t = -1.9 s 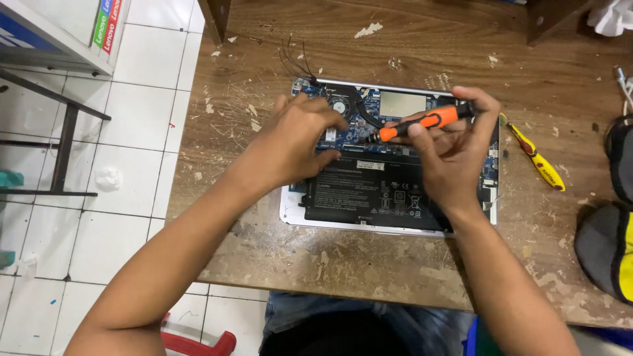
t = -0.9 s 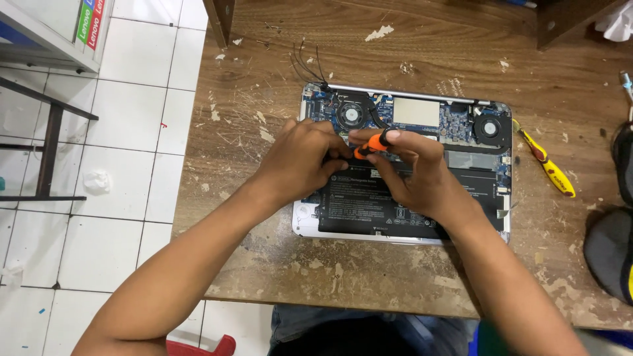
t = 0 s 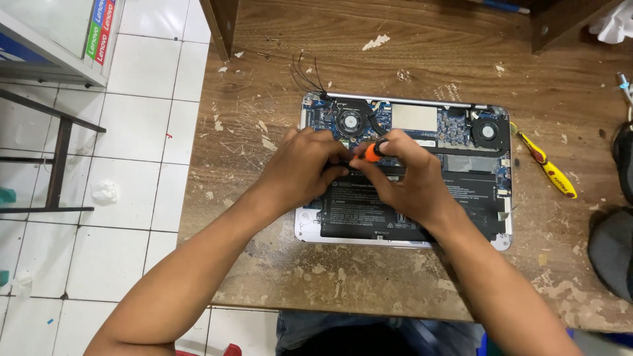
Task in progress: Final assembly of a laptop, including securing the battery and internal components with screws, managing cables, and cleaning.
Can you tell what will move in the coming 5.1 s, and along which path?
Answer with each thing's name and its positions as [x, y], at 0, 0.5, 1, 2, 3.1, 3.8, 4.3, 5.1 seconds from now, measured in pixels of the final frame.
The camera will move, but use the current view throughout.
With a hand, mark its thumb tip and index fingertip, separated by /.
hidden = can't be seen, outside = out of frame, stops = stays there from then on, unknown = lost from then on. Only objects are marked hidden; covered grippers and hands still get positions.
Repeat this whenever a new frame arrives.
orange and black screwdriver: [372, 152] [372, 145] [371, 147] [380, 151] [383, 148] [382, 152] [379, 157] [442, 140]
left hand: [341, 172]/[344, 160] [339, 172]/[346, 160] [338, 173]/[345, 161] [339, 169]/[346, 160] [263, 187]/[263, 181] [260, 185]/[267, 179] [313, 177]/[321, 175] [367, 172]/[373, 150]
right hand: [360, 161]/[382, 143] [359, 156]/[388, 137] [359, 158]/[379, 137] [362, 161]/[389, 144] [364, 153]/[407, 134] [365, 161]/[404, 143] [370, 164]/[405, 146] [428, 147]/[496, 118]

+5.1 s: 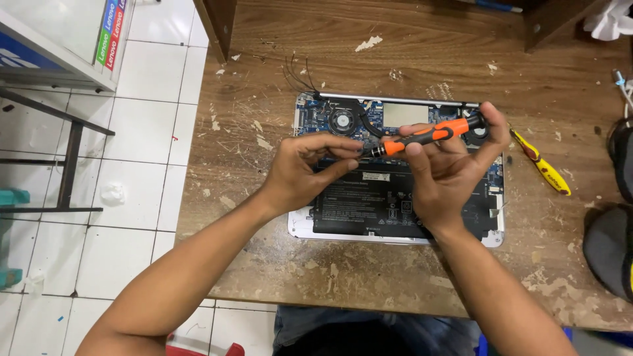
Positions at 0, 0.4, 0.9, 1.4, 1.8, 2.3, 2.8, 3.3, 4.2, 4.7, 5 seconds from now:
orange and black screwdriver: [427, 135] [429, 136] [428, 136] [483, 132] [481, 139] [476, 144] [475, 148] [483, 154] [474, 152] stops
left hand: [355, 167]/[360, 146] [356, 165]/[361, 150] [362, 175]/[365, 154] [388, 215]/[397, 182] [397, 207]/[402, 180] [398, 206]/[403, 179] [412, 214]/[407, 205] [452, 227]/[449, 195] [445, 225]/[447, 196] stops
right hand: [413, 143]/[477, 113] [414, 146]/[476, 111] [413, 149]/[472, 99] [462, 146]/[524, 107] [463, 155]/[514, 114] [460, 157]/[498, 122] [454, 163]/[494, 132] [460, 165]/[500, 143] [452, 161]/[492, 143] [454, 162]/[497, 142] [457, 163]/[492, 141]

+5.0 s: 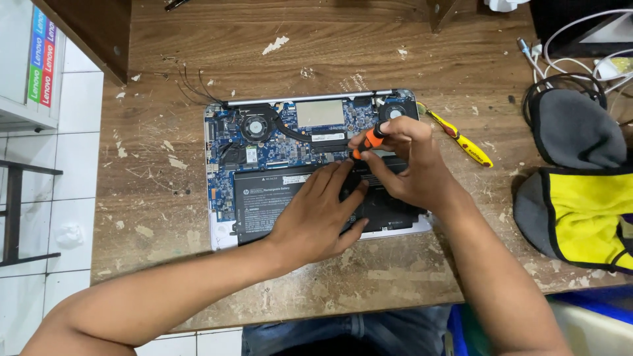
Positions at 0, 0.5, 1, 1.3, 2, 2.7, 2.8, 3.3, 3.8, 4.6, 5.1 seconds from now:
orange and black screwdriver: [371, 139] [368, 138] [376, 137] [372, 141] [371, 139] [370, 155] [363, 163] [325, 184] [286, 197] [260, 193] [267, 190]
left hand: [365, 220]/[362, 190] [365, 220]/[362, 188] [365, 220]/[361, 188] [366, 220]/[361, 190] [367, 220]/[362, 180] [347, 208]/[350, 190] [330, 201]/[324, 198] [238, 212]/[223, 219] [177, 204]/[168, 194] [182, 204]/[180, 204] [201, 206]/[198, 194]
right hand: [361, 153]/[383, 127] [363, 153]/[381, 123] [361, 156]/[387, 125] [362, 154]/[387, 125] [361, 155]/[379, 124] [353, 170]/[393, 131] [349, 180]/[395, 124] [322, 189]/[343, 166] [292, 204]/[302, 197] [262, 198]/[271, 186] [271, 194]/[284, 182]

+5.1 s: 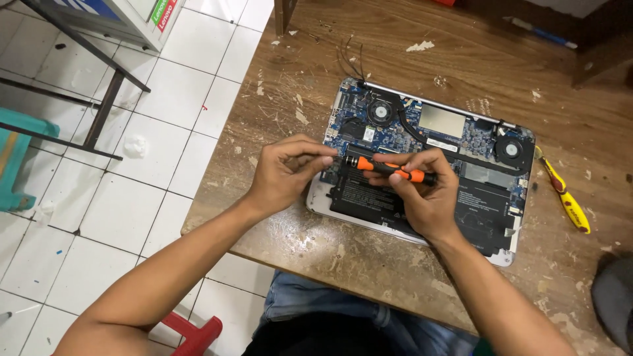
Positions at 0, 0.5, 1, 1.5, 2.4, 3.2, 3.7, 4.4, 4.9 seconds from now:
orange and black screwdriver: [390, 170] [391, 167] [415, 163] [432, 151] [402, 155] [390, 157] [382, 158] [383, 163] [385, 158]
opened laptop with black battery: [423, 170] [423, 170] [428, 171] [441, 165] [457, 152] stops
left hand: [331, 161]/[334, 150] [333, 164]/[337, 152] [359, 207]/[366, 152] [377, 215]/[382, 135] [361, 189]/[390, 137] [361, 187]/[389, 143] [361, 187]/[391, 140] [363, 189]/[390, 141] [363, 188]/[393, 127]
right hand: [393, 174]/[407, 168] [396, 169]/[411, 157] [414, 171]/[441, 146] [427, 155]/[468, 128] [394, 165]/[432, 132] [379, 166]/[403, 135] [368, 169]/[385, 141] [371, 176]/[397, 154] [373, 168]/[393, 147]

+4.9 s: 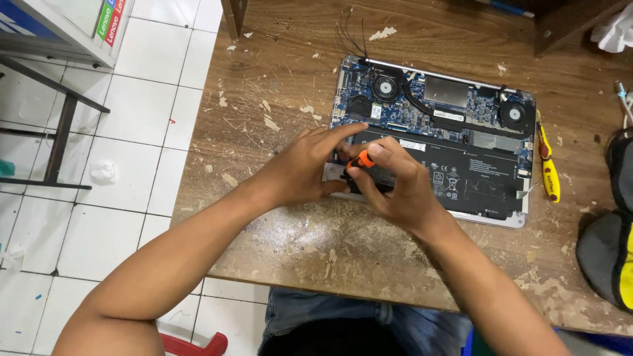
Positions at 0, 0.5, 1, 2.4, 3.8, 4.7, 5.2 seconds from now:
orange and black screwdriver: [363, 159] [366, 159] [364, 160] [344, 161] [391, 139] [432, 135] [474, 139]
left hand: [345, 191]/[367, 125] [343, 192]/[367, 125] [344, 190]/[366, 130] [256, 132]/[253, 141] [332, 141]/[337, 131] [362, 210]/[375, 177] [397, 207]/[407, 177]
right hand: [352, 170]/[369, 147] [352, 168]/[371, 140] [352, 172]/[368, 147] [340, 168]/[357, 159] [396, 140]/[418, 127] [440, 133]/[479, 107] [465, 143]/[524, 107]

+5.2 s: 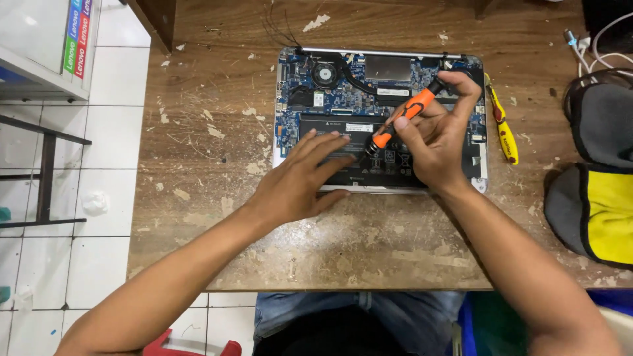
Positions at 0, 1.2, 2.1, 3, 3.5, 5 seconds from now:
orange and black screwdriver: [405, 115] [383, 154] [378, 162] [377, 164] [376, 159] [372, 161]
right hand: [398, 120]/[446, 74] [374, 164]/[407, 131] [365, 175]/[391, 153] [368, 175]/[393, 156] [362, 175]/[387, 148] [353, 176]/[384, 152]

